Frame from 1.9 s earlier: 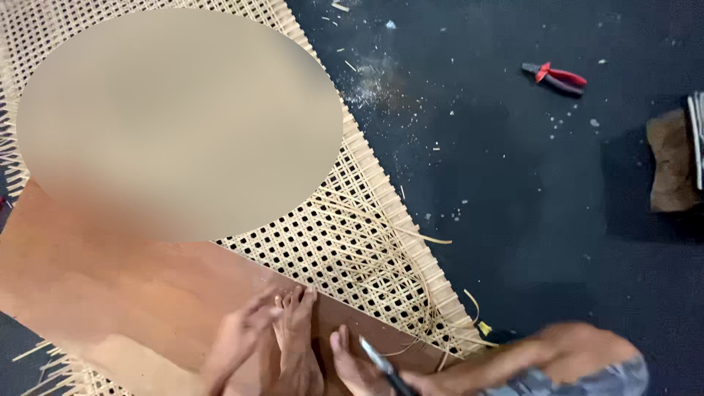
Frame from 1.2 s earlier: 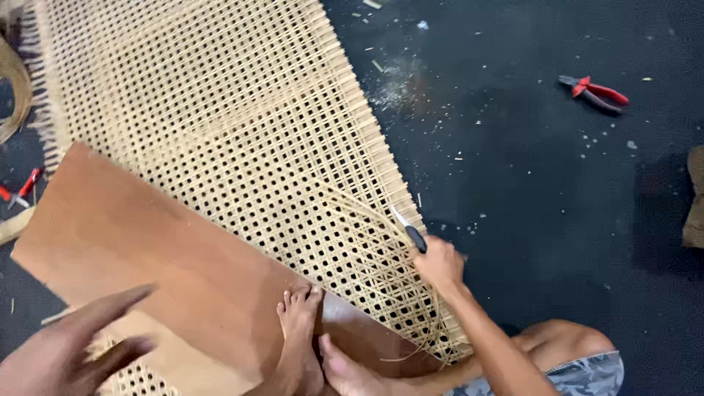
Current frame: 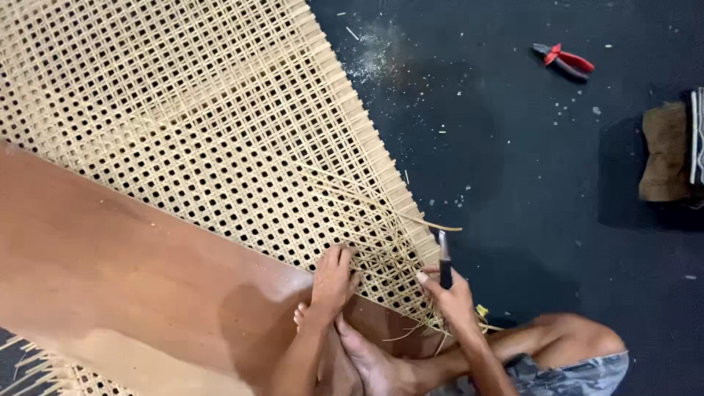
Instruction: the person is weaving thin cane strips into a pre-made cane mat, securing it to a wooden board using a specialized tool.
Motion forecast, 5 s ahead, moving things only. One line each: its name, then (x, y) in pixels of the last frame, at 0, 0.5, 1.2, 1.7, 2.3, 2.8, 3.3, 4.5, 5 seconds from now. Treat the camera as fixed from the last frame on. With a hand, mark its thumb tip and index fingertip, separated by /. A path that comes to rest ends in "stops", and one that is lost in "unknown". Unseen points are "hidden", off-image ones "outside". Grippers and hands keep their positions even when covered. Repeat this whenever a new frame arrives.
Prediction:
metal weaving tool with black grip: (444, 270) (399, 295) (402, 242) (358, 363) (444, 377) (496, 385) outside (637, 337) (641, 286)
bunch of loose cane strips: (368, 225) (368, 225) (370, 226) (277, 258) (277, 243) (261, 227) (255, 238) (250, 236) (247, 237)
left hand: (358, 273)/(356, 252) (370, 224)/(370, 173) (358, 247)/(362, 236) (275, 271)/(275, 255) (279, 228)/(289, 234) (292, 264)/(287, 263) (399, 308)/(389, 297) (254, 227)/(256, 243) (255, 228)/(253, 238)
right hand: (420, 275)/(422, 273) (380, 287)/(384, 265) (382, 233)/(387, 220) (323, 350)/(313, 356) (391, 329)/(365, 320) (310, 319)/(298, 309) (429, 325)/(468, 329) (506, 312)/(521, 332) unknown

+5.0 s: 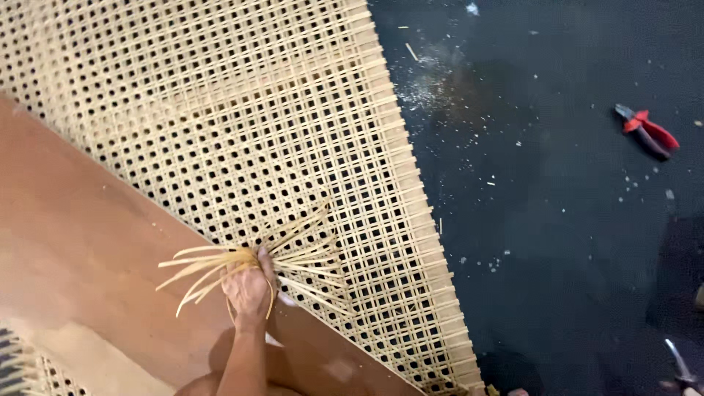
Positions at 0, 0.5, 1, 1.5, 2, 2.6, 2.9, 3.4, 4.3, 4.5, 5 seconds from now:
metal weaving tool with black grip: outside (696, 351) (695, 394) outside hidden hidden hidden hidden hidden hidden hidden
bunch of loose cane strips: (253, 259) (254, 257) (253, 280) (327, 246) (426, 264) (399, 269) (399, 269) (399, 269) (398, 271) (396, 272) (392, 275)
left hand: (263, 250)/(259, 257) (263, 250)/(262, 256) (257, 272)/(257, 278) (367, 252)/(364, 239) (478, 330)/(486, 271) (355, 289)/(363, 282) (368, 286)/(372, 279) (350, 287)/(361, 284) (359, 240)/(357, 239) (353, 239)/(366, 253) (333, 308)/(346, 318)

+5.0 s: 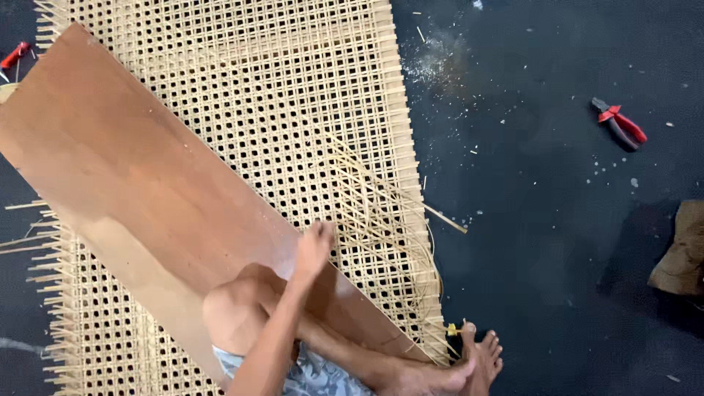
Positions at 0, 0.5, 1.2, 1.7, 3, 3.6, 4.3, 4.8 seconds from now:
metal weaving tool with black grip: hidden (388, 277) (420, 267) (419, 263) (378, 268) (434, 321) (468, 329) (375, 264)
single thin cane strip: hidden hidden hidden hidden (334, 238) (379, 295) (402, 330) (305, 248)
left hand: (325, 225)/(335, 235) (329, 238)/(330, 233) (220, 329)/(213, 342) (241, 346)/(219, 328) (310, 222)/(322, 220) (376, 297)/(378, 299) (392, 333)/(382, 326) (328, 264)/(324, 276)
right hand: (473, 321)/(497, 333) (372, 291)/(372, 280) (412, 283)/(424, 270) (410, 278)/(423, 273) (360, 255)/(360, 247) (419, 332)/(420, 329) (455, 348)/(452, 349) (367, 275)/(369, 263)

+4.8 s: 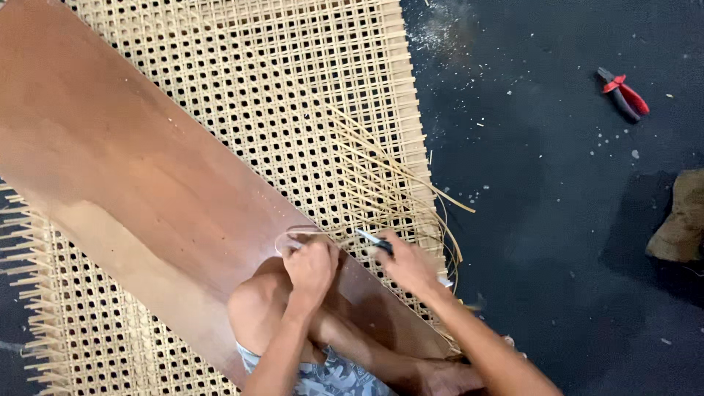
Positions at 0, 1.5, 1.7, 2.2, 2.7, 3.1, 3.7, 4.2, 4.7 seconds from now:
metal weaving tool with black grip: (384, 245) (398, 246) (398, 245) (419, 244) (401, 248) (401, 247) (419, 273) (502, 346) (462, 261)
single thin cane strip: (308, 231) (361, 247) (350, 237) (350, 233) (350, 231) (345, 223) (367, 235) (432, 297) (373, 255)
left hand: (334, 246)/(329, 259) (364, 257)/(374, 249) (358, 255)/(360, 252) (355, 250)/(357, 238) (358, 252)/(362, 226) (330, 243)/(329, 224) (349, 232)/(351, 228) (358, 247)/(373, 241) (362, 268)/(361, 272)
right hand: (376, 257)/(376, 245) (384, 260)/(382, 262) (392, 257)/(395, 259) (390, 247)/(388, 241) (377, 248)/(384, 240) (394, 258)/(396, 250) (399, 278)/(406, 276) (486, 358)/(483, 354) (434, 262)/(430, 250)

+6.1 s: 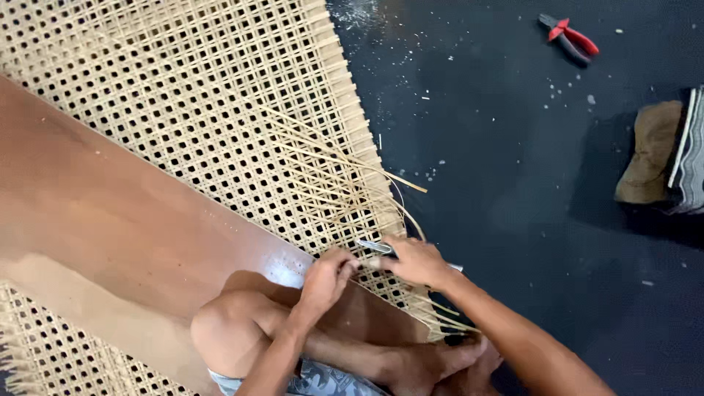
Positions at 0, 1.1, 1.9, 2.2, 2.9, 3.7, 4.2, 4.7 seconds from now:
metal weaving tool with black grip: (405, 254) (417, 249) (387, 257) (412, 261) (470, 321) (429, 258) (439, 259) (416, 261)
single thin cane strip: (365, 263) (346, 252) (338, 245) (345, 236) (427, 289) (358, 267) (360, 264) (362, 249)
left hand: (354, 270)/(356, 265) (351, 263)/(347, 255) (350, 262)/(342, 252) (327, 255)/(334, 236) (356, 257)/(366, 248) (355, 282)/(347, 289) (362, 273)/(357, 276) (367, 264)/(362, 267)
right hand: (383, 261)/(386, 263) (390, 254)/(386, 245) (373, 260)/(373, 245) (390, 272)/(392, 250) (446, 332)/(451, 332) (402, 263)/(400, 256) (407, 266)/(409, 255) (395, 268)/(401, 261)

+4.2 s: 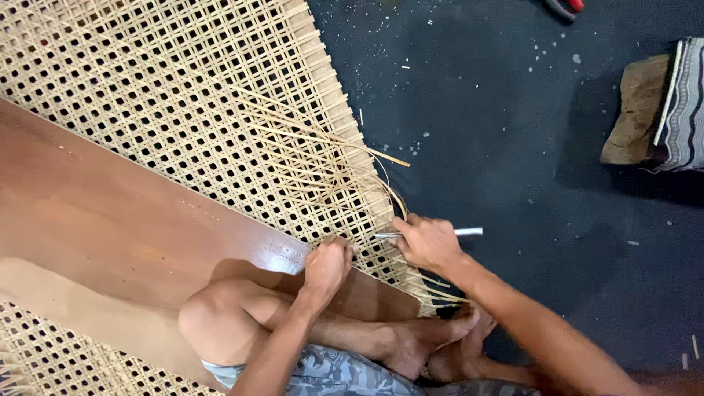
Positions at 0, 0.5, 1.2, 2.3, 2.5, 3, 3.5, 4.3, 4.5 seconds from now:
metal weaving tool with black grip: (428, 233) (406, 236) (407, 239) (437, 234) (437, 236) (445, 236) (425, 251) (441, 246) (380, 231)
single thin cane strip: (350, 243) (350, 228) (350, 238) (367, 253) (367, 253) (367, 253) (370, 243) (348, 252) (306, 287)
left hand: (352, 252)/(348, 256) (357, 244)/(351, 247) (355, 245)/(352, 246) (359, 263)/(348, 269) (356, 262)/(350, 269) (362, 262)/(362, 265) (372, 250)/(369, 246) (337, 247)/(336, 256) (348, 333)/(347, 333)
right hand: (397, 242)/(398, 231) (385, 245)/(391, 238) (391, 238)/(390, 233) (411, 245)/(402, 238) (408, 245)/(401, 236) (411, 248)/(413, 235) (407, 256)/(408, 247) (410, 257)/(410, 233) (349, 232)/(346, 221)

